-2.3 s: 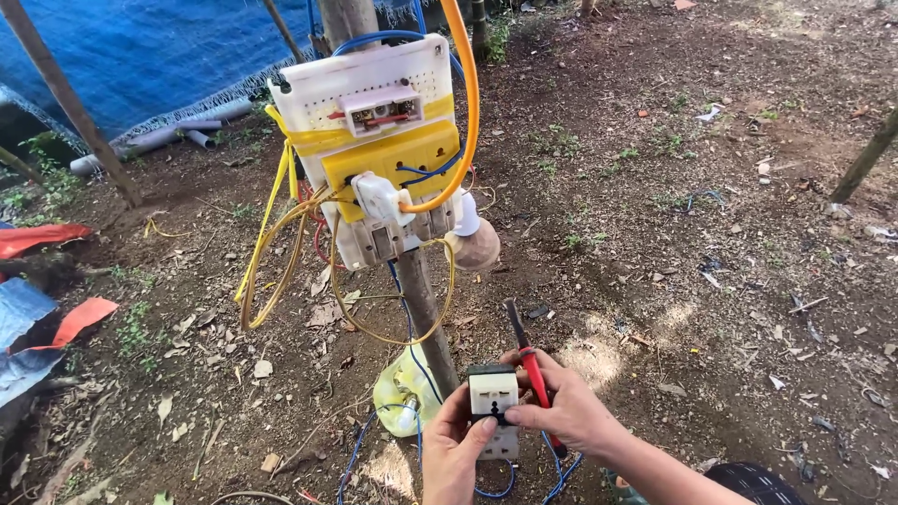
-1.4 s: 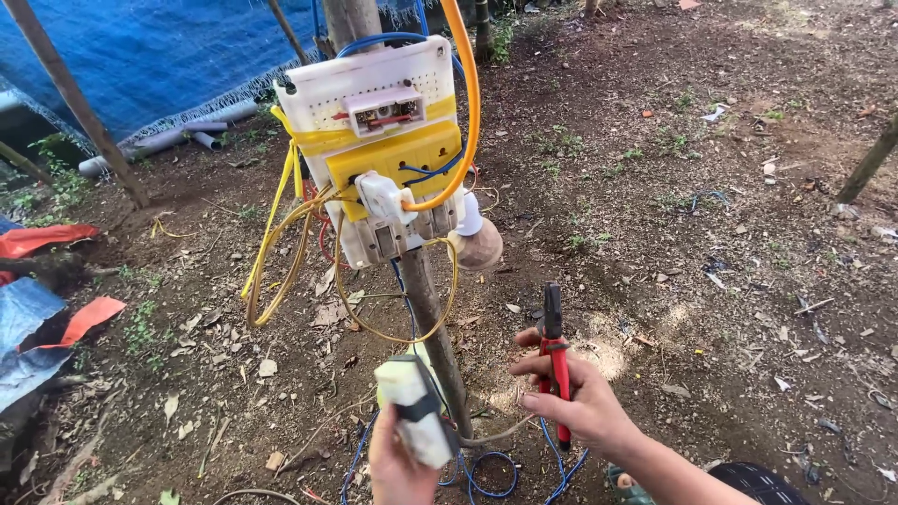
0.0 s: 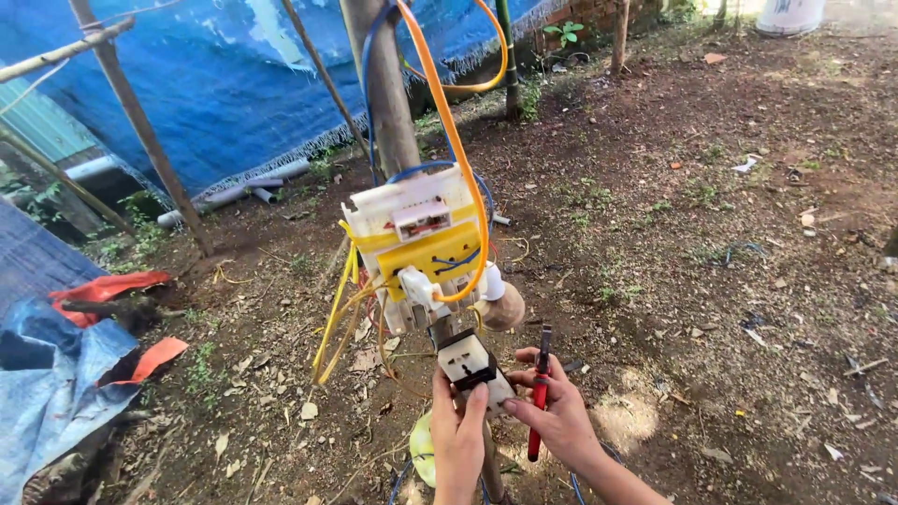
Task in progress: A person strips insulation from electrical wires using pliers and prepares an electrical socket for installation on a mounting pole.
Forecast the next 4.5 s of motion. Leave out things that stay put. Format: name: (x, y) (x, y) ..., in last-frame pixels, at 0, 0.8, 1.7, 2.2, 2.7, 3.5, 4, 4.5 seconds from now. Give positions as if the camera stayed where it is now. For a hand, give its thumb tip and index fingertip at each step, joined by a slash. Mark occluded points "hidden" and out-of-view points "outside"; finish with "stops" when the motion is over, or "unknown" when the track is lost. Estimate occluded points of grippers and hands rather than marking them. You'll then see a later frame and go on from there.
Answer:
white electrical socket with black tape: (474, 375) (452, 367) (449, 361) (451, 358) (455, 359) (458, 358) (461, 357) (467, 355)
red-handled pliers: (539, 390) (511, 382) (494, 377) (497, 370) stops
left hand: (481, 386)/(460, 361) (423, 375)/(418, 352) (469, 389)/(425, 366) (467, 380)/(429, 359) (455, 381)/(428, 360) (448, 394)/(447, 391) (463, 386)/(440, 370) (466, 387)/(443, 368)
right hand: (503, 402)/(503, 384) (486, 381)/(481, 369) (475, 378)/(468, 363) (471, 375)/(467, 358) (465, 381)/(466, 358) (465, 380)/(469, 353) (470, 377)/(481, 344) (470, 376)/(474, 364)

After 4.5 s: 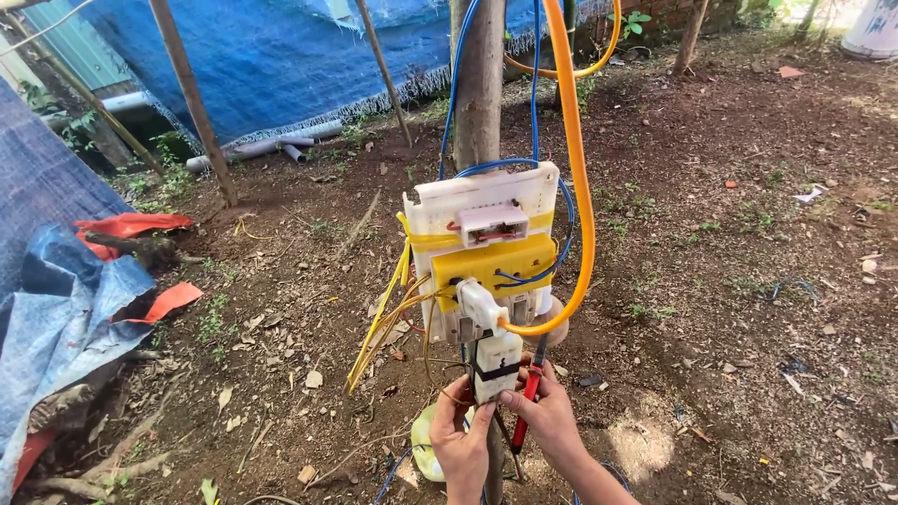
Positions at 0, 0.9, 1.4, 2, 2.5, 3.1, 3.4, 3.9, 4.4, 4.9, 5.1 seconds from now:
left hand: (492, 402)/(469, 378) (486, 404)/(465, 383) (485, 401)/(463, 378) (473, 408)/(449, 377) (465, 396)/(451, 364) (467, 395)/(464, 371) (466, 403)/(458, 365) (446, 372)/(443, 361) (449, 375)/(458, 363) (450, 366)/(460, 359) (459, 371)/(461, 368)

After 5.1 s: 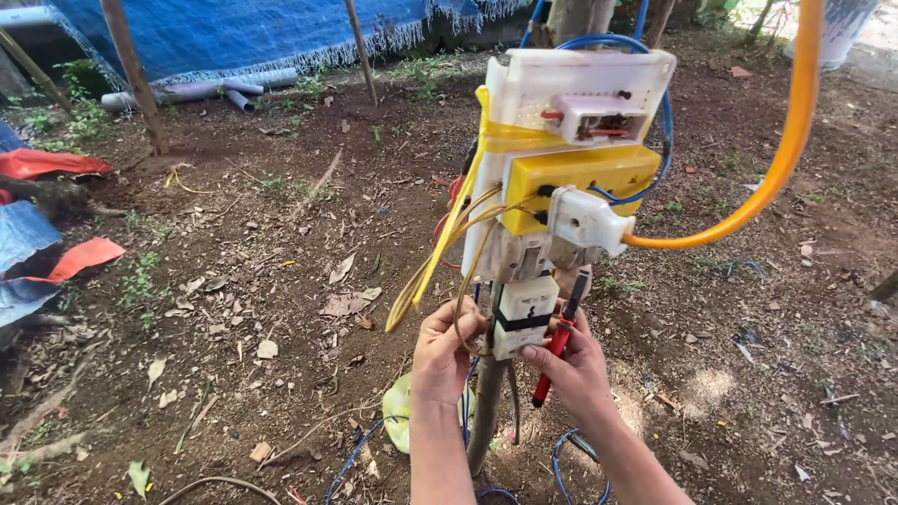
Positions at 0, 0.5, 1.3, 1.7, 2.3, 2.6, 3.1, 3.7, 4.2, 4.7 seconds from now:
left hand: (480, 323)/(479, 320) (485, 327)/(478, 320) (493, 331)/(480, 330) (492, 333)/(479, 329) (489, 330)/(475, 329) (490, 330)/(476, 331) (493, 326)/(484, 324) (491, 334)/(489, 324) (497, 330)/(493, 323) (500, 322)/(489, 316)

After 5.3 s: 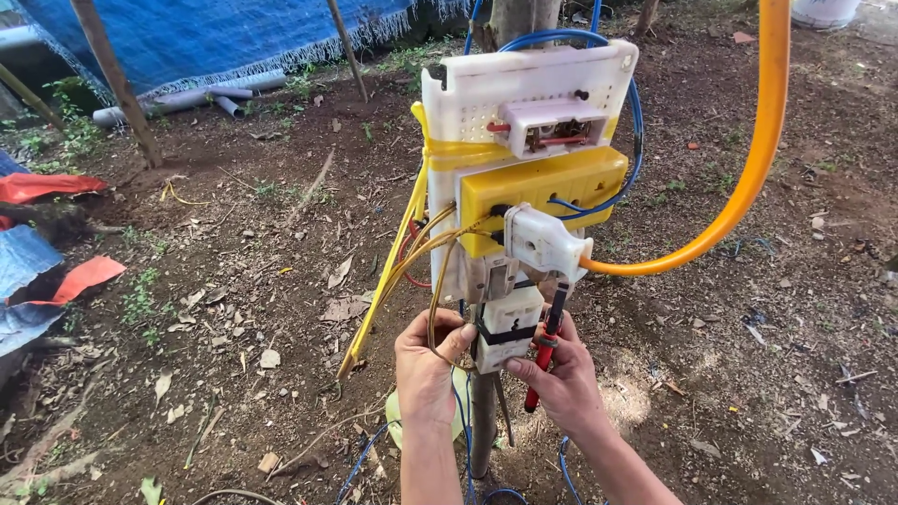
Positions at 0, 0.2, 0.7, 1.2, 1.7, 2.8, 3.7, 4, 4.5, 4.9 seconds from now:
white electrical socket with black tape: (508, 331) (511, 329) (508, 331) (502, 334) (503, 331) (480, 336) (469, 336) (476, 338) (485, 335) (488, 338)
left hand: (476, 329)/(458, 322) (476, 325)/(461, 319) (420, 326)/(414, 320) (470, 340)/(471, 318) (470, 328)/(461, 310) (432, 338)/(399, 315) (476, 351)/(442, 317) (482, 356)/(450, 320) (494, 358)/(442, 318) (475, 358)/(431, 320)
right hand: (506, 362)/(504, 343) (506, 363)/(506, 344) (505, 364)/(508, 349) (497, 366)/(511, 332) (500, 367)/(510, 334) (484, 368)/(500, 332) (483, 377)/(501, 331) (489, 381)/(505, 328) (496, 378)/(505, 336) (495, 376)/(505, 337)

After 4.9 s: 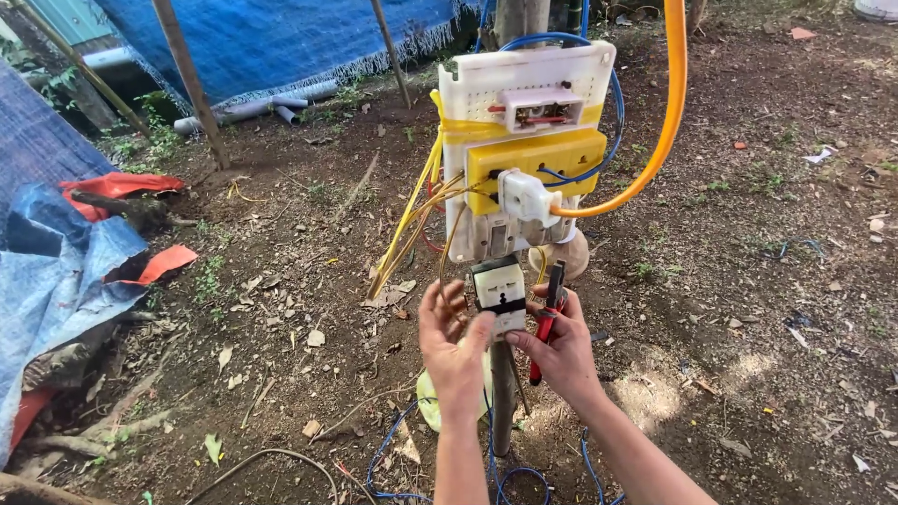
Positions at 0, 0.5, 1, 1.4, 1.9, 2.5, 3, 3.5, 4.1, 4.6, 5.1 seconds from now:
white electrical socket with black tape: (501, 300) (529, 301) (537, 290) (532, 293) (524, 294) (519, 298) (514, 298) (507, 296) (507, 303) stops
red-handled pliers: (546, 320) (555, 323) (563, 310) (558, 309) (554, 310) (552, 308) (547, 308) stops
left hand: (487, 312)/(451, 281) (501, 320)/(479, 290) (518, 320)/(490, 288) (505, 312)/(495, 290) (510, 315)/(493, 288) (486, 301)/(439, 284) (488, 289)/(481, 285) (477, 276)/(475, 273) (436, 296)/(438, 281) (472, 297)/(476, 279) (470, 270)/(472, 261)
right hand: (508, 336)/(519, 305) (519, 333)/(524, 322) (530, 319)/(532, 316) (523, 321)/(526, 306) (516, 324)/(521, 305) (511, 326)/(519, 306) (508, 324)/(514, 300) (502, 328)/(512, 303) stops

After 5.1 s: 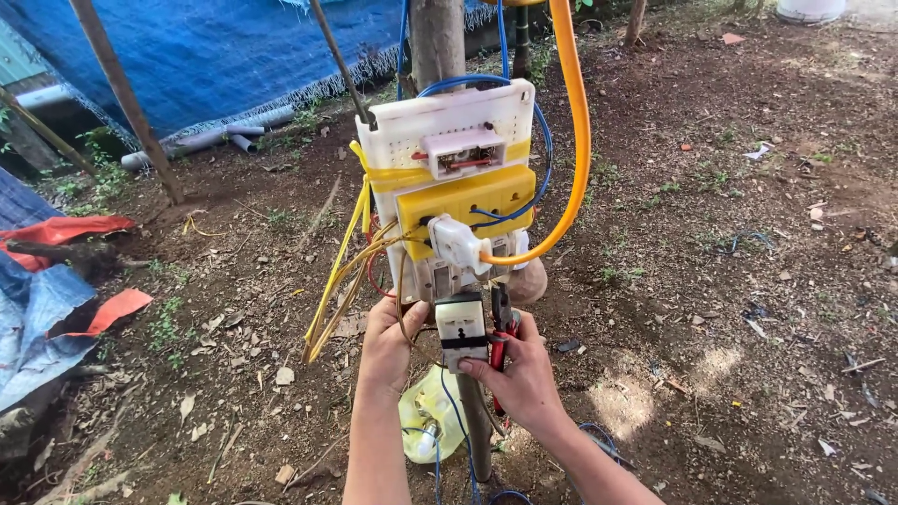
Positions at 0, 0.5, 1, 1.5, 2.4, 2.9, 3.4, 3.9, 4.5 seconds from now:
red-handled pliers: (501, 338) (498, 340) (509, 349) (507, 345) (530, 347) (525, 351) (521, 354) (510, 355) (512, 353)
left hand: (427, 303)/(429, 293) (429, 303)/(417, 297) (434, 298)/(426, 295) (453, 354)/(405, 331) (487, 350)/(401, 335) (485, 353)/(401, 335) (483, 358)/(401, 338) (472, 361)/(429, 338) (429, 352)/(437, 342)
right hand: (459, 365)/(470, 343) (457, 372)/(470, 341) (467, 378)/(481, 351) (469, 374)/(481, 349) (496, 354)/(497, 332) (489, 364)/(490, 345) (487, 372)/(487, 346) (476, 373)/(482, 342) (477, 374)/(482, 341)

